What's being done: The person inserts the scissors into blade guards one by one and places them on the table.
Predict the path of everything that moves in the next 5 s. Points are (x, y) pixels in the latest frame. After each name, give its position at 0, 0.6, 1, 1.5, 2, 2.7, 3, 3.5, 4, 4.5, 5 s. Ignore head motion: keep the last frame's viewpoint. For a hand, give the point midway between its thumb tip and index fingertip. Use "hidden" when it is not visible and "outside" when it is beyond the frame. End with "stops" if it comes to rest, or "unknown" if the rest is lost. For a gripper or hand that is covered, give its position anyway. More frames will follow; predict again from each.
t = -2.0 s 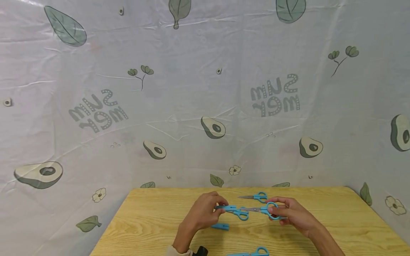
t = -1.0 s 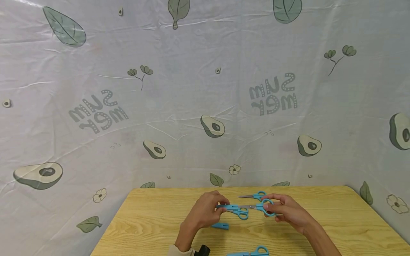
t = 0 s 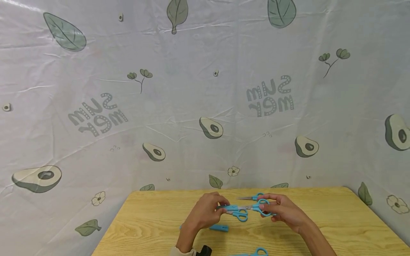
blue-handled scissors: (254, 208) (253, 207) (251, 207) (250, 208) (250, 208) (248, 209) stops
left hand: (233, 208) (233, 208) (233, 207) (235, 207) (237, 208) (237, 208) (237, 208) (239, 207) stops
right hand: (262, 202) (259, 201) (257, 200) (256, 202) (256, 201) (254, 203) stops

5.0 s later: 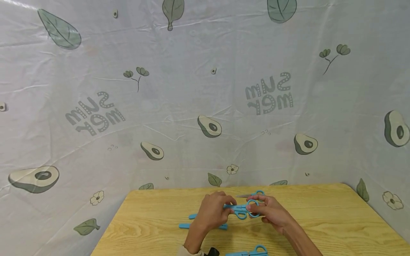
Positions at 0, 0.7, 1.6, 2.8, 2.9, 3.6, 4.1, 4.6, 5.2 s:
blue-handled scissors: (245, 208) (245, 212) (249, 224) (260, 234) stops
blue blade guard: (234, 208) (233, 212) (237, 226) (247, 237) stops
left hand: (240, 208) (239, 213) (237, 220) (214, 217) (212, 217) (201, 219) (201, 217) (202, 216) (211, 217)
right hand: (250, 201) (250, 205) (257, 214) (266, 225) (266, 225) (277, 224) (283, 218) (282, 214) (283, 210)

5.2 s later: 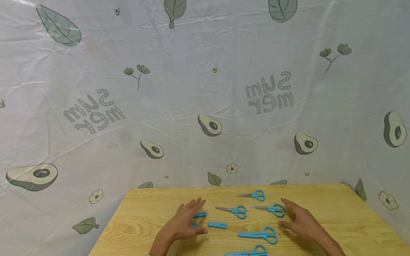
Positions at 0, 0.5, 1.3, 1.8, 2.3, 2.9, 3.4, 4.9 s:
blue blade guard: (217, 225) (217, 225) (217, 225) (217, 225) (218, 225) (218, 224) (218, 225) (213, 216)
left hand: (210, 215) (217, 218) (224, 222) (225, 223) (226, 226) (225, 226) (224, 226) (217, 216)
right hand: (283, 209) (280, 206) (277, 206) (275, 207) (274, 208) (276, 208) (276, 211) (277, 206)

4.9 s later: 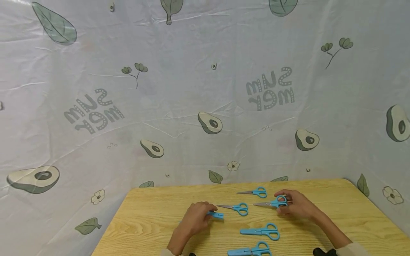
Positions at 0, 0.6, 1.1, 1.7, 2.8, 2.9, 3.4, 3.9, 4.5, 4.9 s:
blue-handled scissors: (274, 203) (276, 205) (275, 208) (273, 210) (267, 213) (266, 213) (264, 212) (260, 210) (257, 208) (256, 208)
blue blade guard: (215, 215) (213, 214) (213, 212) (214, 212) (211, 211) (211, 211) (211, 210) (213, 210) (218, 207) (221, 205)
left hand: (219, 215) (217, 215) (217, 214) (217, 213) (214, 212) (214, 212) (215, 211) (217, 210) (222, 208) (226, 206)
right hand: (279, 203) (281, 204) (281, 204) (280, 205) (273, 207) (273, 207) (271, 207) (266, 205) (263, 203) (262, 201)

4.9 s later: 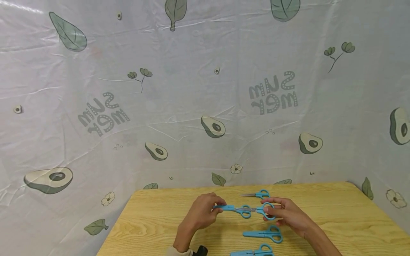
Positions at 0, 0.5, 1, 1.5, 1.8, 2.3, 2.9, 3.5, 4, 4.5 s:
blue-handled scissors: (259, 210) (257, 210) (255, 209) (254, 208) (254, 209) (253, 210) (252, 208) stops
blue blade guard: (224, 208) (227, 208) (228, 207) (229, 207) (230, 207) (231, 208) (232, 206) stops
left hand: (229, 208) (232, 208) (233, 208) (233, 207) (233, 208) (234, 208) (236, 206) (237, 206) stops
right hand: (265, 204) (263, 203) (261, 202) (260, 202) (259, 203) (259, 203) (257, 201) (256, 200) (257, 201) (256, 203)

